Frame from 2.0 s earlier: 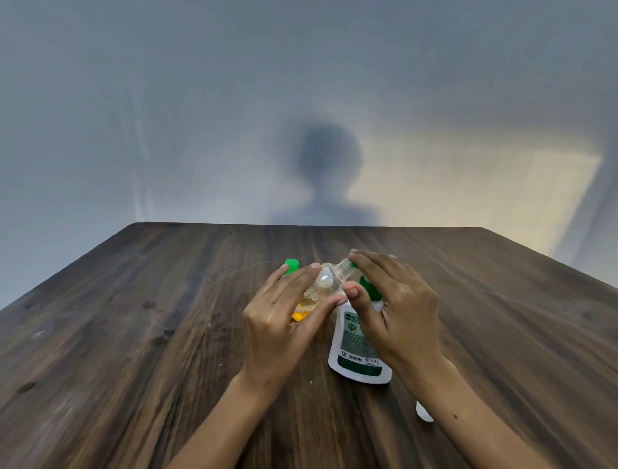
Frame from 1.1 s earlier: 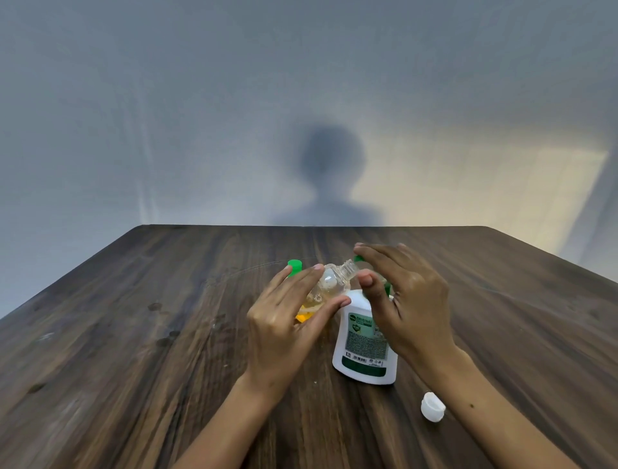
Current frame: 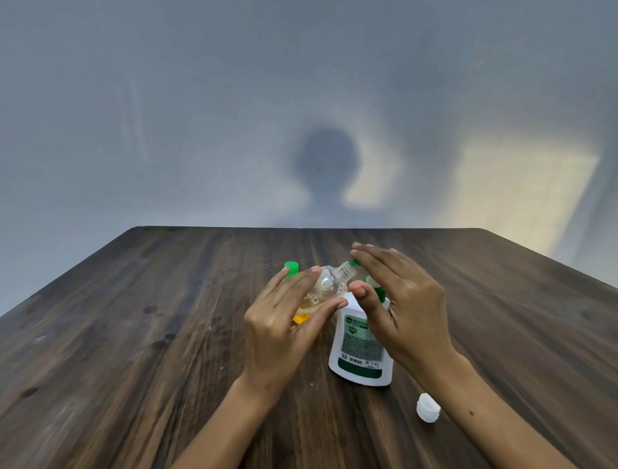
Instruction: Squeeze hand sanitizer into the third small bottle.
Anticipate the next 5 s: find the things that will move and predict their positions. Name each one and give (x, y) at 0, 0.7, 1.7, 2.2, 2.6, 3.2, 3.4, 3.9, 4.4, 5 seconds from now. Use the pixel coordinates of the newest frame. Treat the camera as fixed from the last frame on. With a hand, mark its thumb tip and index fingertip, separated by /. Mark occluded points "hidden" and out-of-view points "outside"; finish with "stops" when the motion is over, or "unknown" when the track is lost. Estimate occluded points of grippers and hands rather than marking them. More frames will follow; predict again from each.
right hand: (355, 270)/(354, 252) (358, 269)/(354, 251) (352, 270)/(350, 258) (352, 271)/(351, 251) (350, 274)/(349, 252) (354, 272)/(351, 259) (362, 265)/(354, 248) (350, 275)/(351, 256) (349, 277)/(352, 258) (381, 276)/(348, 246)

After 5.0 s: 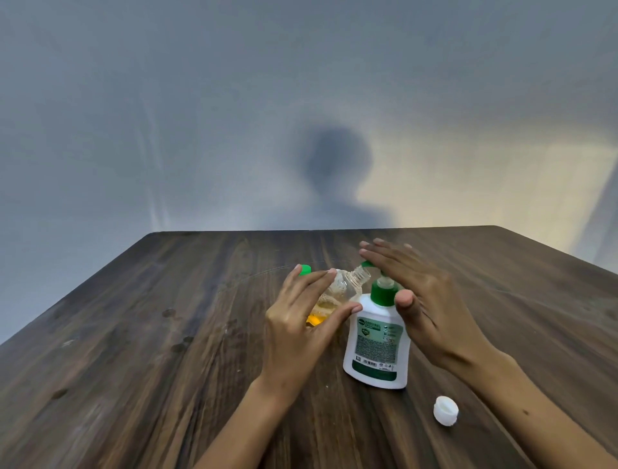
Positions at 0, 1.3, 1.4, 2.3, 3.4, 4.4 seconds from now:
right hand: (394, 280)/(360, 249) (370, 279)/(363, 252) (370, 277)/(363, 252) (365, 283)/(363, 259) (367, 276)/(365, 258) (363, 280)/(363, 261)

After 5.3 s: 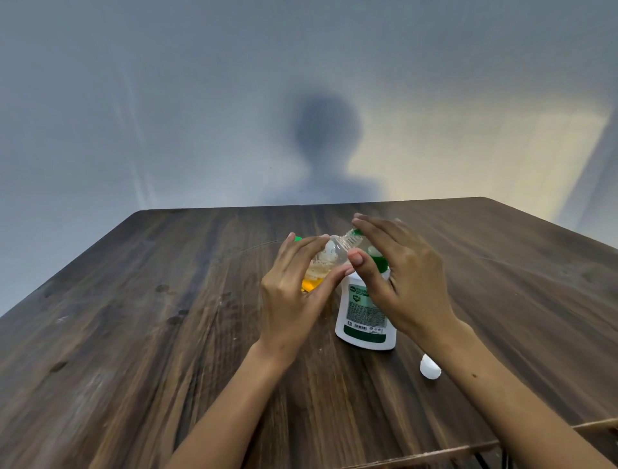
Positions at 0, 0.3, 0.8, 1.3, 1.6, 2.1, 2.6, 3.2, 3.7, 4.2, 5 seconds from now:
right hand: (354, 240)/(354, 221) (352, 241)/(354, 224) (348, 243)/(351, 226) (351, 250)/(353, 226) (346, 251)/(352, 229) (351, 243)/(353, 223) (348, 242)/(351, 220) (352, 235)/(350, 219) (345, 249)/(350, 226) (344, 259)/(350, 221) (359, 249)/(348, 222)

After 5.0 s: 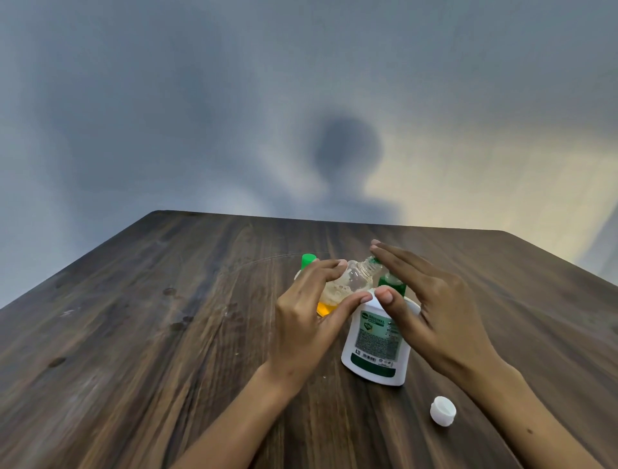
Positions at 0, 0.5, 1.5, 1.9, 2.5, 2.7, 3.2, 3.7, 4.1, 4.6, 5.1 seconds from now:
right hand: (380, 278)/(368, 246) (384, 270)/(369, 244) (375, 279)/(367, 249) (378, 276)/(367, 248) (378, 274)/(368, 247) (372, 279)/(367, 249) (376, 274)/(369, 242) (369, 277)/(365, 249) (366, 279)/(366, 251) (362, 283)/(368, 248) (369, 284)/(370, 243)

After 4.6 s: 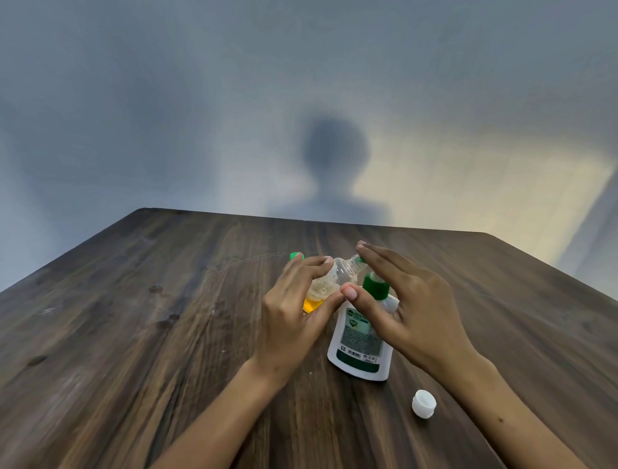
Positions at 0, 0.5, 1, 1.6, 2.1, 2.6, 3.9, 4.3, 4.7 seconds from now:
right hand: (348, 279)/(355, 246) (354, 280)/(357, 241) (349, 284)/(354, 244) (347, 282)/(355, 245) (359, 276)/(358, 241) stops

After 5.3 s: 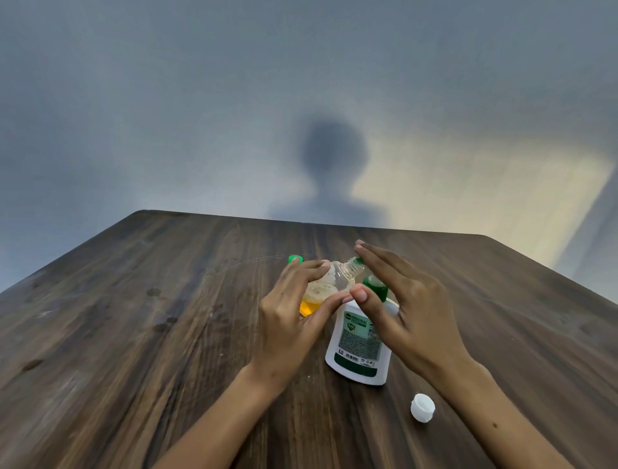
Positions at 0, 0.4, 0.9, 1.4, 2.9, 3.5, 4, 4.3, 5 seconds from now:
right hand: (357, 278)/(353, 246) (355, 278)/(353, 248) (351, 278)/(355, 243) (355, 274)/(351, 249) (349, 278)/(354, 246) (346, 284)/(352, 250) (348, 285)/(353, 248) (340, 287)/(350, 252) (340, 285)/(353, 245)

